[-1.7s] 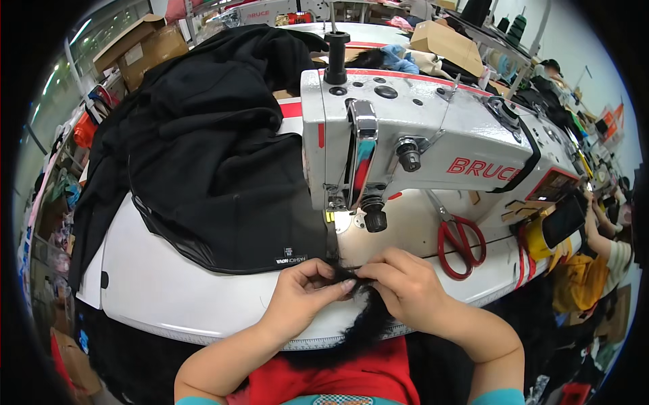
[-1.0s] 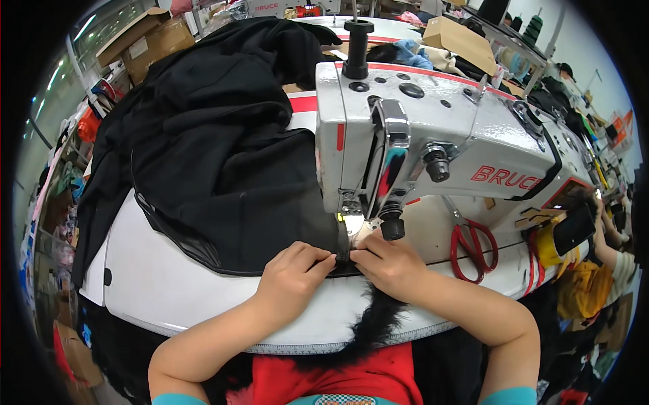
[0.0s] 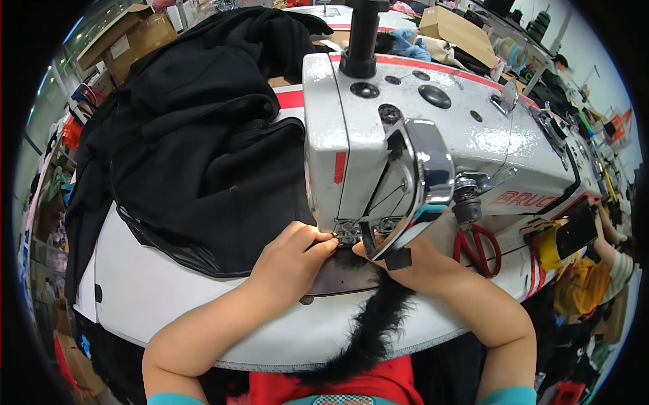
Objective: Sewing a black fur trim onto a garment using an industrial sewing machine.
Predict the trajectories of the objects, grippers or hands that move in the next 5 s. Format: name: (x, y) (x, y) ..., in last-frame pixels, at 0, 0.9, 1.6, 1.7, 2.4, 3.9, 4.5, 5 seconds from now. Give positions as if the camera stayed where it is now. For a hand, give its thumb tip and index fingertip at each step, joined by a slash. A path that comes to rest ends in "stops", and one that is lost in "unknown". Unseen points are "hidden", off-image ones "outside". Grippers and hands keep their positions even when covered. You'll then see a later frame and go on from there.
black fur trim strip: (379, 319) (378, 321) (383, 334) (381, 335) (291, 333) (291, 328) (290, 351) (289, 348)
left hand: (321, 258)/(332, 245) (321, 260)/(332, 247) (357, 296)/(353, 270) (363, 297)/(360, 272) (342, 281)/(347, 274) (334, 283)/(328, 278) (324, 289)/(336, 267) (325, 280)/(332, 265)
right hand: (371, 266)/(365, 259) (372, 257)/(364, 251) (365, 281)/(364, 258) (365, 284)/(360, 261) (373, 284)/(352, 265) (367, 284)/(358, 272) (368, 281)/(355, 269) (363, 277)/(347, 258)

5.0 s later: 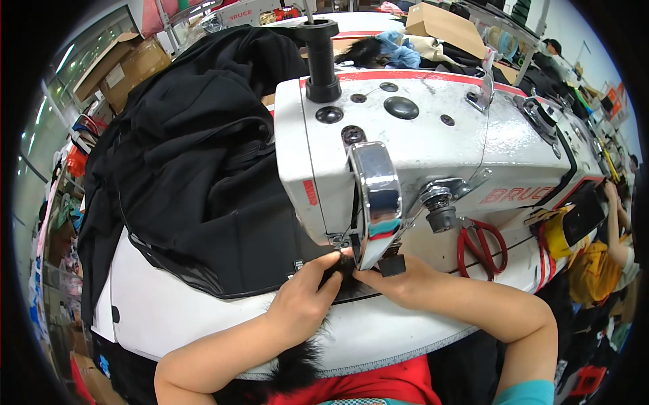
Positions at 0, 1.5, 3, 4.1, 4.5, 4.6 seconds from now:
black fur trim strip: (300, 356) (289, 339) (286, 335) (282, 329) stops
left hand: (331, 289)/(336, 274) (327, 265)/(336, 253) (325, 266)/(334, 252) (322, 257)/(326, 247) (322, 251)/(329, 242) (321, 248)/(326, 240)
right hand: (368, 283)/(351, 266) (370, 262)/(368, 255) (366, 258)/(361, 253) (374, 258)/(377, 257) (370, 252)/(370, 249) (369, 253)/(369, 251)

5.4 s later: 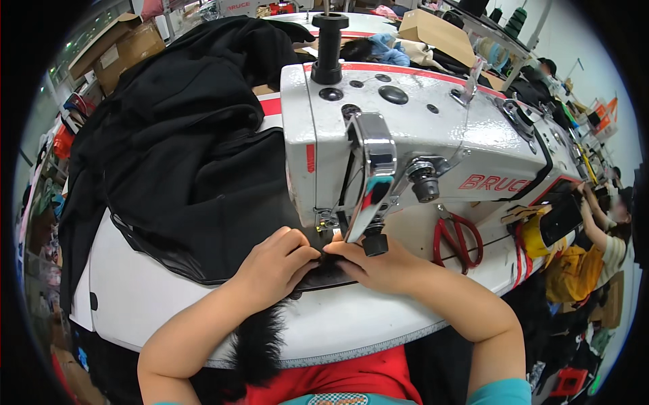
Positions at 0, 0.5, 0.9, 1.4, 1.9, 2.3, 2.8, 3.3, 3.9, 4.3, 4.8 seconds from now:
black fur trim strip: (260, 329) (256, 322) (283, 303) (279, 311) (278, 335) (273, 322) (269, 332) (270, 336) (270, 330) (266, 320) (268, 319)
left hand: (311, 266)/(313, 255) (296, 260)/(311, 246) (301, 255)/(311, 239) (285, 264)/(307, 247) (307, 272)/(315, 257) (306, 261)/(309, 247) (301, 268)/(309, 259) (308, 269)/(319, 256) (308, 269)/(316, 252) (304, 247)/(310, 235) (298, 248)/(306, 235)
right hand: (342, 265)/(331, 250) (338, 259)/(335, 249) (335, 261)/(333, 243) (334, 264)/(330, 246) (346, 269)/(340, 261) (332, 261)/(339, 245) (326, 263)/(332, 251) (339, 262)/(331, 253) (348, 263)/(332, 253) (346, 249)/(344, 244) (347, 249)/(348, 247)

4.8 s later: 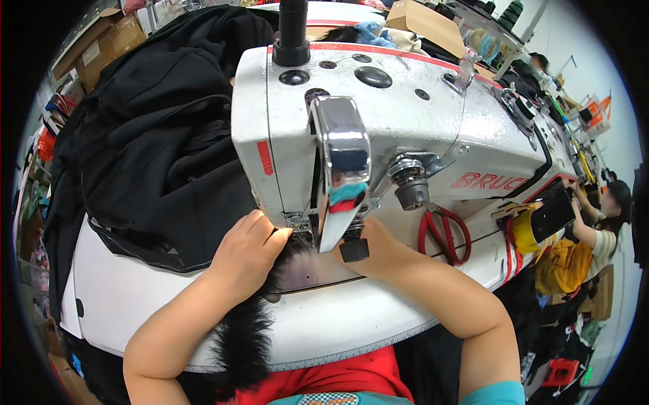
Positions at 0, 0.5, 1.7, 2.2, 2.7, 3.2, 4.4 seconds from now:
black fur trim strip: (248, 322) (248, 320) (246, 317) (245, 319) (244, 322) (228, 321) (152, 270)
left hand: (277, 248)/(284, 233) (279, 242)/(284, 231) (274, 240)/(279, 231) (273, 234)/(276, 227) (262, 263)/(279, 244) (249, 260)/(259, 242) (232, 273)/(241, 249)
right hand: (328, 246)/(329, 245) (332, 242)/(332, 240) (331, 234)/(331, 233) (336, 236)/(334, 239) (357, 254)/(345, 244) (351, 252)/(340, 244) (345, 259)/(336, 246)

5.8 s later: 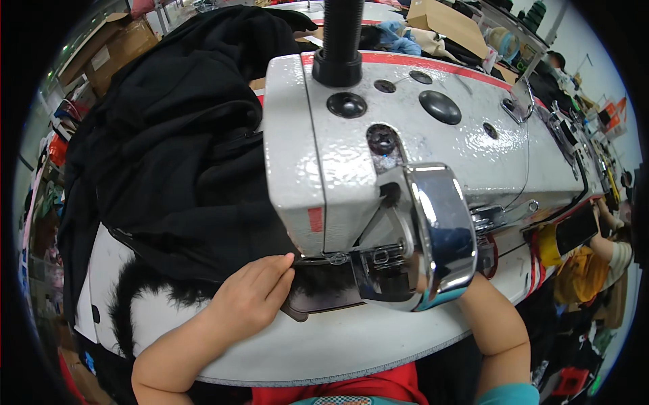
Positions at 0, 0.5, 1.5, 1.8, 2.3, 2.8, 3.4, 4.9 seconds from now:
left hand: (280, 286)/(286, 271) (282, 287)/(289, 269) (287, 284)/(296, 267) (285, 285)/(296, 266) (295, 278)/(307, 260) (305, 273)/(317, 254) (299, 270)/(305, 260) (302, 275)/(318, 261)
right hand: (393, 261)/(393, 247) (389, 270)/(384, 263) (368, 280)/(354, 273) (371, 279)/(373, 274) (369, 273)/(376, 271) (382, 260)/(383, 255) (379, 251)/(378, 244) (357, 266)/(366, 263)

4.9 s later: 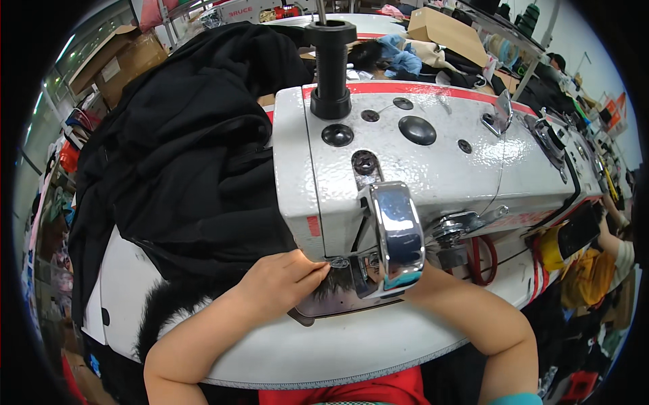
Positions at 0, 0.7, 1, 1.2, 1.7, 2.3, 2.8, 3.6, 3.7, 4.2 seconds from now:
black fur trim strip: (201, 290) (199, 291) (199, 291) (201, 291) (202, 292) (204, 290) (203, 298) (210, 295) (211, 295) (217, 298)
left hand: (308, 283)/(324, 269) (314, 272)/(325, 261) (312, 279)/(325, 266) (311, 277)/(322, 264) (308, 274)/(319, 263) (306, 271)/(315, 260) (294, 277)/(310, 261) (298, 287)/(303, 275) (300, 288)/(304, 275) (304, 294)/(312, 277)
right hand: (362, 275)/(371, 272) (370, 267)/(368, 265) (362, 277)/(347, 269) (371, 272)/(363, 268) (359, 276)/(360, 277) (354, 271)/(356, 273) (378, 267)/(383, 266) (375, 282)/(374, 277) (376, 283)/(373, 278) (364, 286)/(361, 283)

